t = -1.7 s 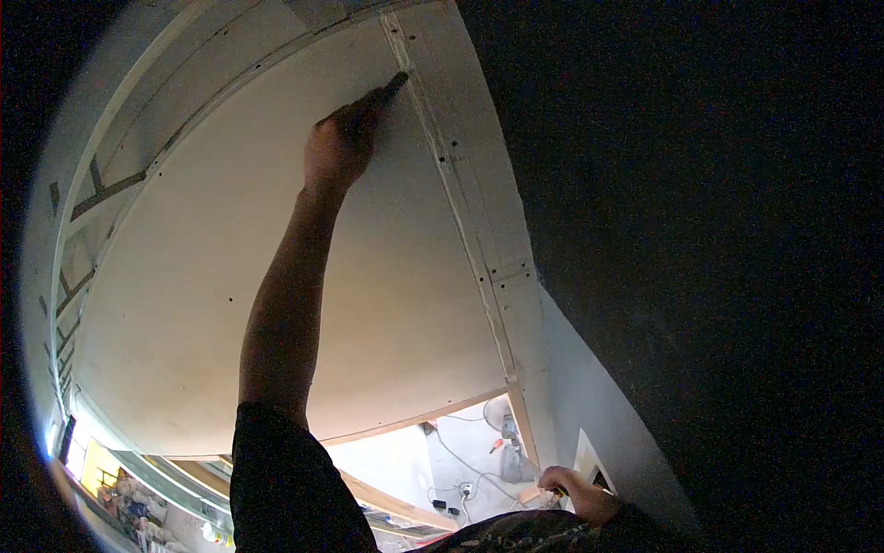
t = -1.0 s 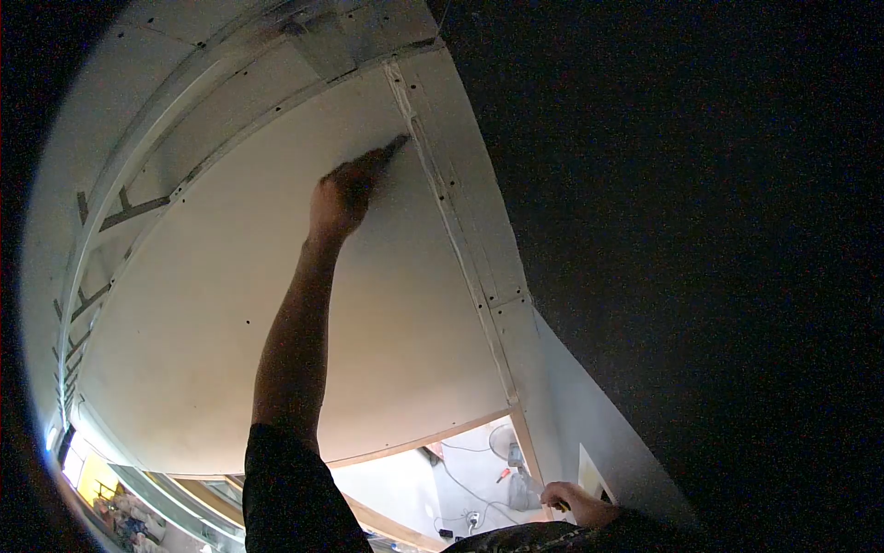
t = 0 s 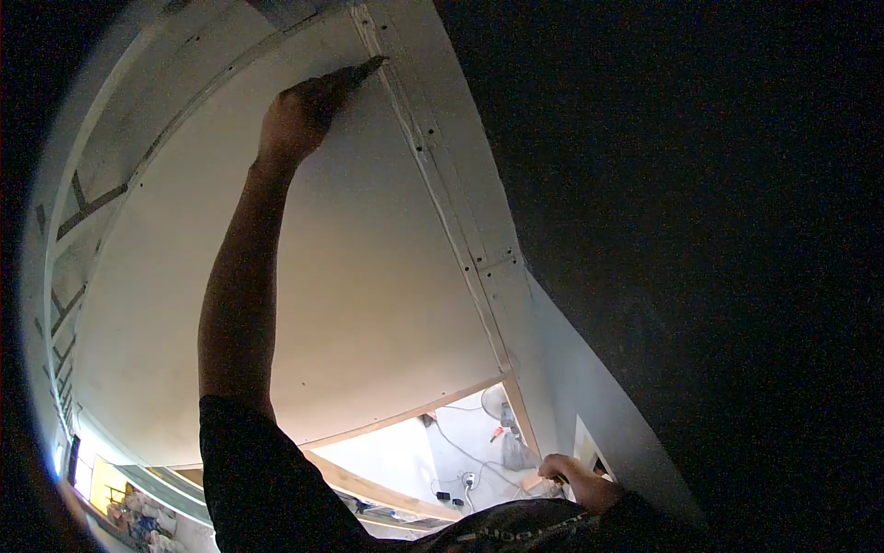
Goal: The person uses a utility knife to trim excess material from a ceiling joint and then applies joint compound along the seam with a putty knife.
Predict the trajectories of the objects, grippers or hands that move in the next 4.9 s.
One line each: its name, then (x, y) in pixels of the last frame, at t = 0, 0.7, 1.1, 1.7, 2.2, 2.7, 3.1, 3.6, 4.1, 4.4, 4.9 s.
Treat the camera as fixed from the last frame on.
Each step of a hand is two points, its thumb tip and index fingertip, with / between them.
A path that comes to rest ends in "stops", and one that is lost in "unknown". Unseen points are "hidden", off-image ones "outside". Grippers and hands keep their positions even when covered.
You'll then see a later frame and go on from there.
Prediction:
dark utility knife: (365, 71) (367, 70) (364, 72) (372, 94) (371, 84) (376, 109) (373, 86) (377, 112) (378, 97) stops
left hand: (345, 90)/(353, 72) (342, 93)/(360, 72) (341, 95)/(362, 73) (352, 116)/(375, 85) (350, 108)/(368, 87) (354, 135)/(370, 114) (349, 110)/(367, 85) (352, 136)/(381, 106) (361, 125)/(374, 101) (363, 128)/(380, 106) (355, 130)/(369, 107)

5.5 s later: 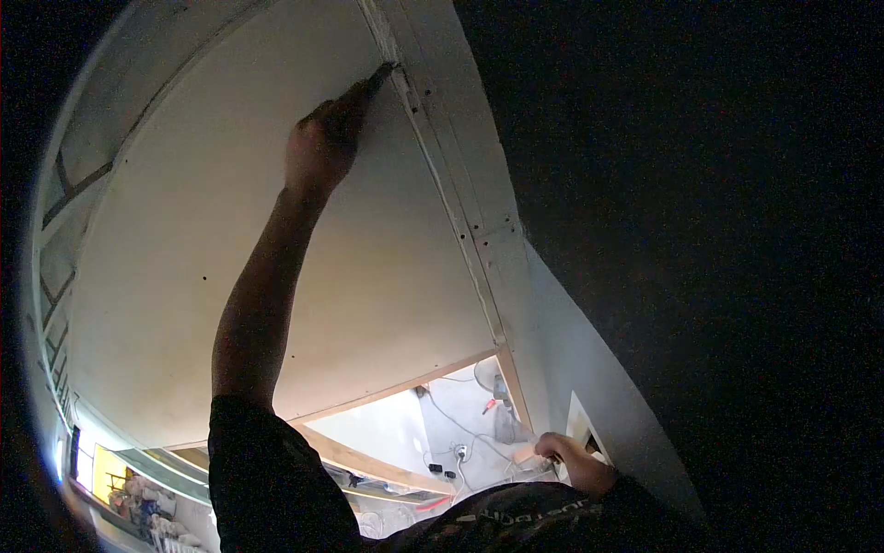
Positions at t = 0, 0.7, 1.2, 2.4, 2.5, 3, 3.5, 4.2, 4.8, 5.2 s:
dark utility knife: (377, 79) (384, 92) (386, 89) (385, 90) (386, 95) (389, 114) (390, 98) (392, 105) (394, 120) (400, 119)
left hand: (352, 111)/(374, 76) (359, 124)/(373, 100) (364, 105)/(388, 86) (359, 120)/(383, 93) (360, 124)/(384, 96) (358, 144)/(378, 113) (363, 125)/(390, 100) (367, 136)/(387, 108) (373, 147)/(393, 120) (373, 147)/(394, 117)

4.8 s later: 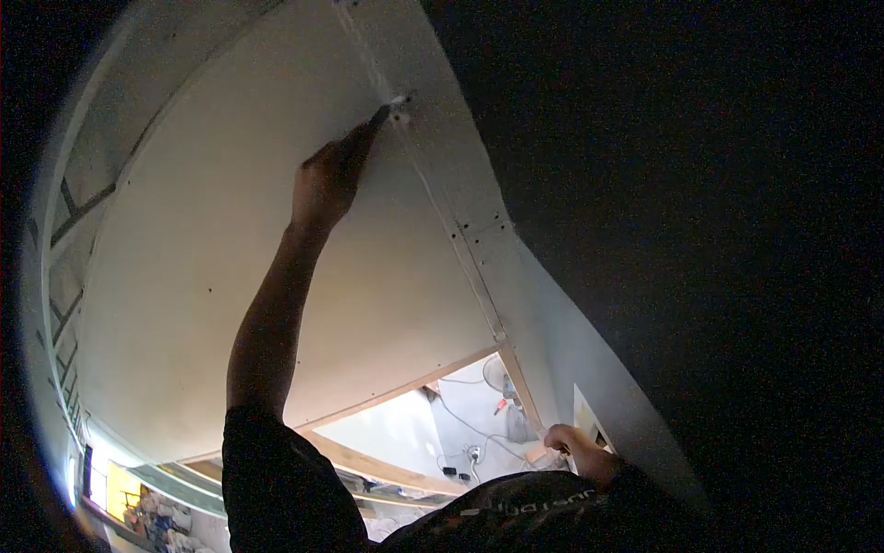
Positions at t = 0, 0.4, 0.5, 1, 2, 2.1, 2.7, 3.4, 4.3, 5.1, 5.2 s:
dark utility knife: (376, 122) (382, 120) (381, 121) (374, 113) (374, 113) (373, 115) (386, 141) (431, 277) (381, 157) (392, 152) (391, 149)
left hand: (357, 150)/(376, 122) (358, 150)/(376, 119) (359, 149)/(378, 120) (353, 138)/(368, 113) (359, 138)/(373, 117) (358, 138)/(373, 116) (380, 167)/(375, 143) (429, 296)/(420, 282) (373, 190)/(367, 168) (382, 180)/(387, 156) (383, 179)/(389, 151)
right hand: (551, 477)/(552, 442) (552, 481)/(553, 450) (552, 483)/(555, 450) (553, 485)/(558, 452) (554, 485)/(558, 453) (554, 485)/(558, 454) (559, 483)/(557, 454) (559, 485)/(559, 482) (562, 494)/(559, 487) (564, 485)/(566, 468) (566, 488)/(568, 472)

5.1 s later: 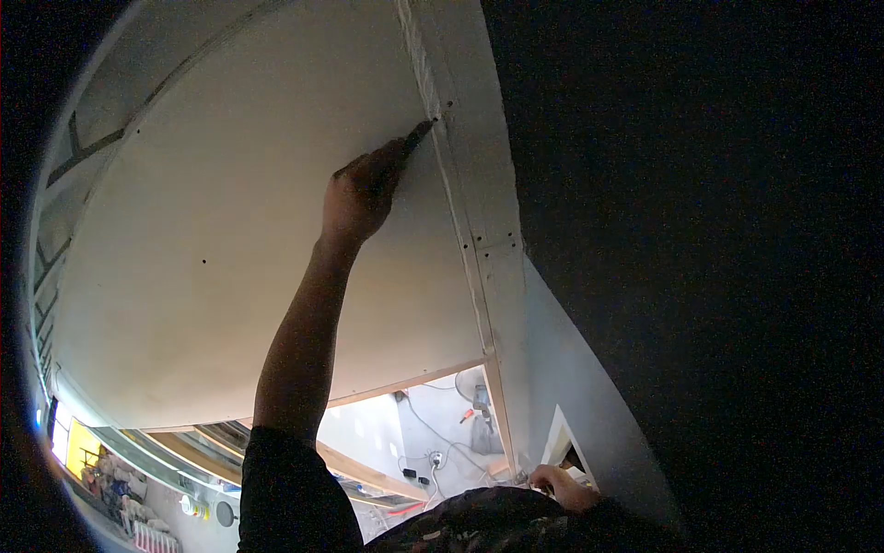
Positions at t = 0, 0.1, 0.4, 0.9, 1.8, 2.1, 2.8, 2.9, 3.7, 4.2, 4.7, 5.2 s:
dark utility knife: (414, 137) (414, 133) (410, 133) (415, 189) (422, 121) (417, 113) (412, 114) (412, 130) (414, 109) (418, 134) (417, 124) (408, 164)
left hand: (400, 163)/(408, 140) (401, 161)/(412, 135) (403, 162)/(415, 130) (402, 211)/(406, 190) (399, 145)/(412, 124) (397, 132)/(413, 113) (391, 143)/(410, 119) (395, 157)/(412, 131) (388, 133)/(405, 111) (400, 153)/(414, 131) (403, 146)/(426, 119) (394, 194)/(400, 171)
right hand: (534, 498)/(537, 482) (536, 501)/(538, 486) (540, 495)/(539, 486) (534, 495)/(536, 477) (542, 485)/(541, 479) (537, 494)/(542, 478) (540, 493)/(543, 479) (539, 492)/(544, 479) (543, 490)/(544, 479) (541, 483)/(543, 473) (547, 481)/(545, 478) (536, 496)/(542, 479)

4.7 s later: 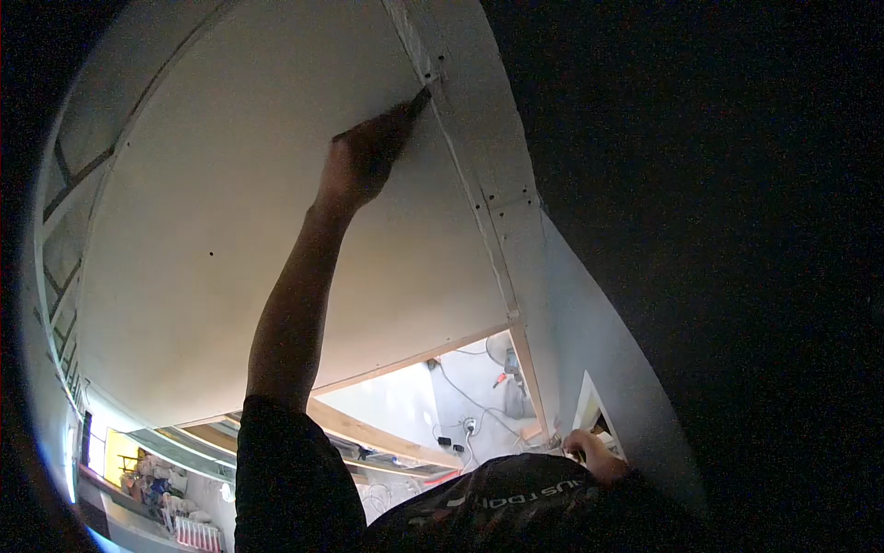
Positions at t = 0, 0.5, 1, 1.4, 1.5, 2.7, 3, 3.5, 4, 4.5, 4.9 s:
dark utility knife: (416, 105) (413, 145) (418, 81) (441, 177) (432, 153) (442, 147) (441, 155) (429, 115) (434, 115) (435, 127) (420, 108)
left hand: (404, 129)/(424, 99) (402, 177)/(405, 152) (397, 111)/(412, 86) (421, 193)/(433, 176) (415, 178)/(426, 159) (432, 165)/(437, 141) (428, 176)/(427, 149) (422, 148)/(420, 118) (430, 153)/(429, 122) (430, 157)/(438, 121) (418, 145)/(422, 109)

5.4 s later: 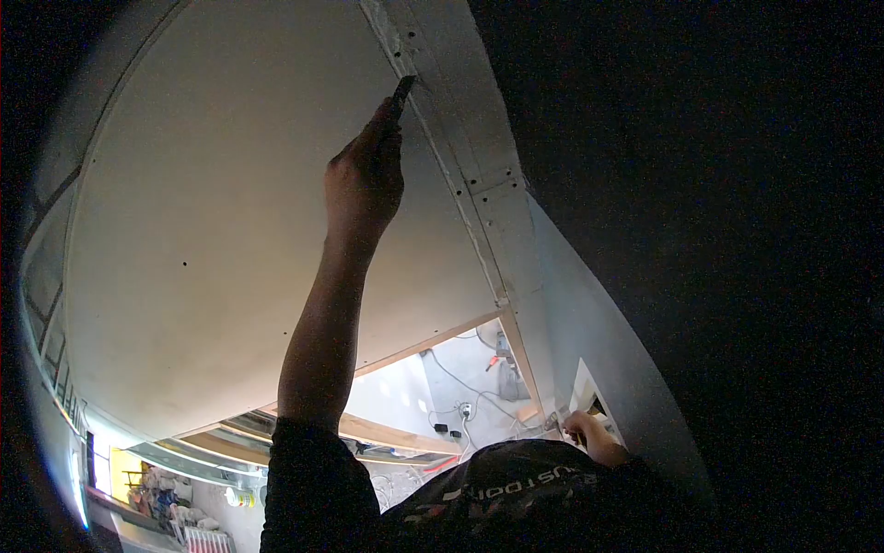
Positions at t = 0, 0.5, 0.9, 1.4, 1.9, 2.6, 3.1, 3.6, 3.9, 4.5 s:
dark utility knife: (399, 98) (402, 103) (406, 118) (407, 109) (433, 145) (418, 124) (407, 112) (407, 112) (411, 116) (413, 145)
left hand: (395, 134)/(396, 99) (402, 144)/(398, 108) (401, 152)/(407, 115) (408, 145)/(405, 109) (430, 180)/(423, 146) (403, 162)/(397, 130) (400, 148)/(398, 119) (402, 150)/(397, 123) (403, 151)/(409, 118) (412, 175)/(408, 136)

